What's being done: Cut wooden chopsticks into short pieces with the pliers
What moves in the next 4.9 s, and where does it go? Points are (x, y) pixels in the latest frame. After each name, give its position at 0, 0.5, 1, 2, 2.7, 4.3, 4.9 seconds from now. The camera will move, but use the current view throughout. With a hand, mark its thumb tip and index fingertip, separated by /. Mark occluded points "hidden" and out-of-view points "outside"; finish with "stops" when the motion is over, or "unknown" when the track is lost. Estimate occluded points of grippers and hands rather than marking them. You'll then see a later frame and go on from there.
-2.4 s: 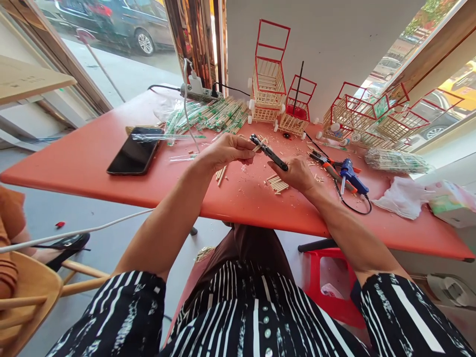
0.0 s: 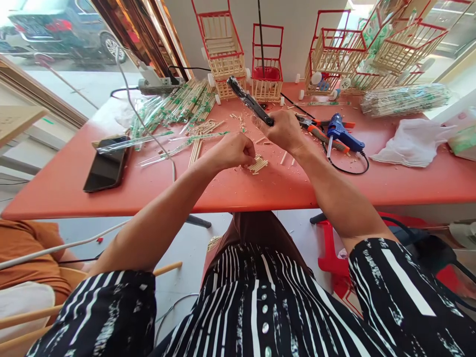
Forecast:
black cutting pliers: (250, 101) (250, 102) (249, 105) (300, 61) (365, 32) (301, 57) (266, 82)
left hand: (251, 163)/(251, 163) (249, 161)/(252, 163) (246, 164)/(246, 166) (273, 98)/(265, 100) unknown
right hand: (250, 118)/(263, 129) (249, 117)/(263, 129) (248, 119)/(263, 130) (276, 73)/(279, 101) (328, 36)/(315, 73) (268, 82)/(278, 99) (246, 113)/(261, 123)

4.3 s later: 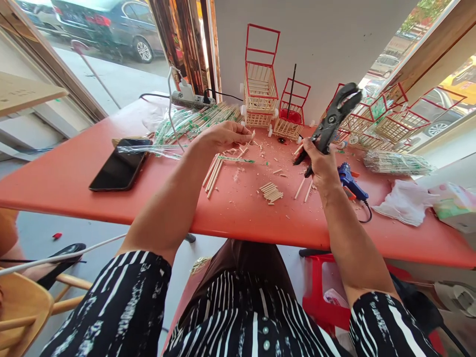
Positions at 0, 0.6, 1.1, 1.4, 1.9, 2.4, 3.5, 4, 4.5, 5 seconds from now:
black cutting pliers: (330, 123) (296, 131) (295, 131) (303, 128) (301, 129) (299, 130) (284, 134) (288, 133) (322, 126) (316, 127)
small wooden chopstick offcut: hidden (279, 153) (278, 154) (251, 122) hidden hidden hidden hidden hidden hidden
wooden chopstick length: hidden hidden hidden hidden hidden hidden hidden (279, 147) (300, 143) (293, 145)
right hand: (301, 133)/(301, 145) (274, 151)/(282, 160) (274, 152)/(281, 161) (281, 147)/(287, 154) (283, 148)/(287, 154) (284, 149)/(288, 156) (274, 154)/(277, 160) (274, 154)/(280, 160) (294, 137)/(300, 148) (288, 140)/(292, 149)

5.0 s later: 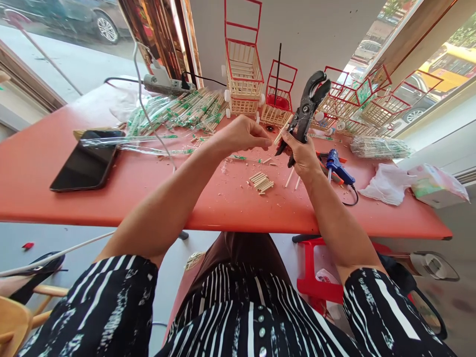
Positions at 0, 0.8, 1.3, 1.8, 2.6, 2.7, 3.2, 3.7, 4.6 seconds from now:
black cutting pliers: (305, 111) (296, 113) (303, 112) (299, 112) (286, 120) (274, 132) (262, 138) (258, 141) (255, 143)
wooden chopstick length: (283, 131) (279, 129) (282, 131) (282, 131) (256, 115) (247, 112) (248, 130) (245, 135) (243, 137)
left hand: (271, 142)/(268, 145) (280, 148)/(274, 152) (275, 151)/(276, 150) (277, 150)/(276, 145) (255, 134)/(254, 128) (246, 133)/(246, 126) (245, 145)/(245, 140) (243, 149)/(241, 144) (238, 148)/(241, 143)
right hand: (277, 126)/(281, 136) (270, 131)/(278, 139) (275, 128)/(281, 138) (274, 129)/(281, 139) (278, 130)/(275, 145) (268, 140)/(270, 153) (260, 150)/(267, 161) (256, 153)/(270, 166) (252, 153)/(275, 167)

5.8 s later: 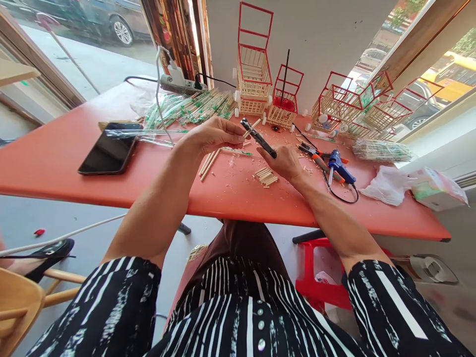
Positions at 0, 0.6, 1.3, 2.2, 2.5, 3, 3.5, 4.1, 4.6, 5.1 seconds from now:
black cutting pliers: (258, 138) (272, 126) (279, 125) (278, 125) (276, 125) stops
wooden chopstick length: (249, 130) (246, 130) (253, 162) (260, 171) hidden hidden hidden hidden hidden hidden
left hand: (244, 142)/(247, 136) (246, 139)/(247, 135) (254, 164)/(249, 165) (257, 169)/(255, 172) (256, 165)/(254, 167) (260, 170)/(257, 172) stops
right hand: (256, 148)/(269, 161) (265, 137)/(276, 158) (273, 130)/(276, 155) (272, 129)/(276, 155) (272, 130)/(275, 155) (270, 132)/(271, 151) stops

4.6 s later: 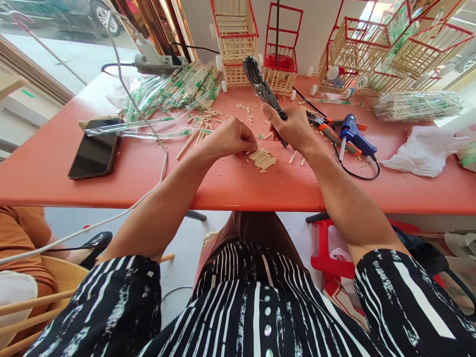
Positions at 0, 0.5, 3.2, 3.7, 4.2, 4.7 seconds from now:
left hand: (253, 150)/(254, 154) (255, 151)/(255, 152) (248, 149)/(250, 151) (247, 151)/(249, 153) (246, 154)/(247, 153) (252, 131)/(247, 133)

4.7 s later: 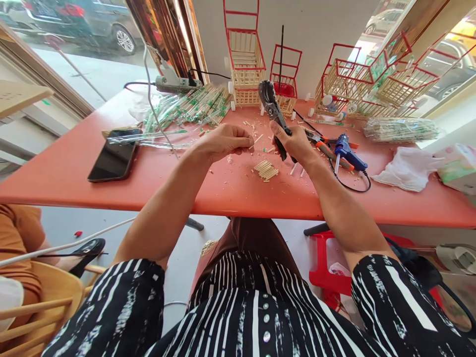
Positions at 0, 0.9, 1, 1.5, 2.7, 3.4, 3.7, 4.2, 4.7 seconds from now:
black cutting pliers: (274, 112) (274, 110) (269, 113) (263, 116) (260, 121) (262, 120) (263, 118) (267, 115) (261, 117)
short wooden chopstick piece: (257, 140) (256, 114) (254, 109) (250, 108) stops
left hand: (257, 146)/(253, 148) (261, 120)/(256, 122) (258, 113)/(253, 117) (253, 110)/(249, 117) (248, 120)/(248, 122) (252, 119)/(248, 120) (252, 117)/(250, 119) (255, 112)/(251, 118) (256, 108)/(250, 119)
right hand: (266, 119)/(274, 143) (265, 120)/(270, 142) (264, 124)/(269, 146) (261, 127)/(267, 148) (256, 129)/(280, 148) (260, 132)/(277, 142) (261, 133)/(277, 141) (263, 124)/(279, 147) (262, 126)/(272, 149)

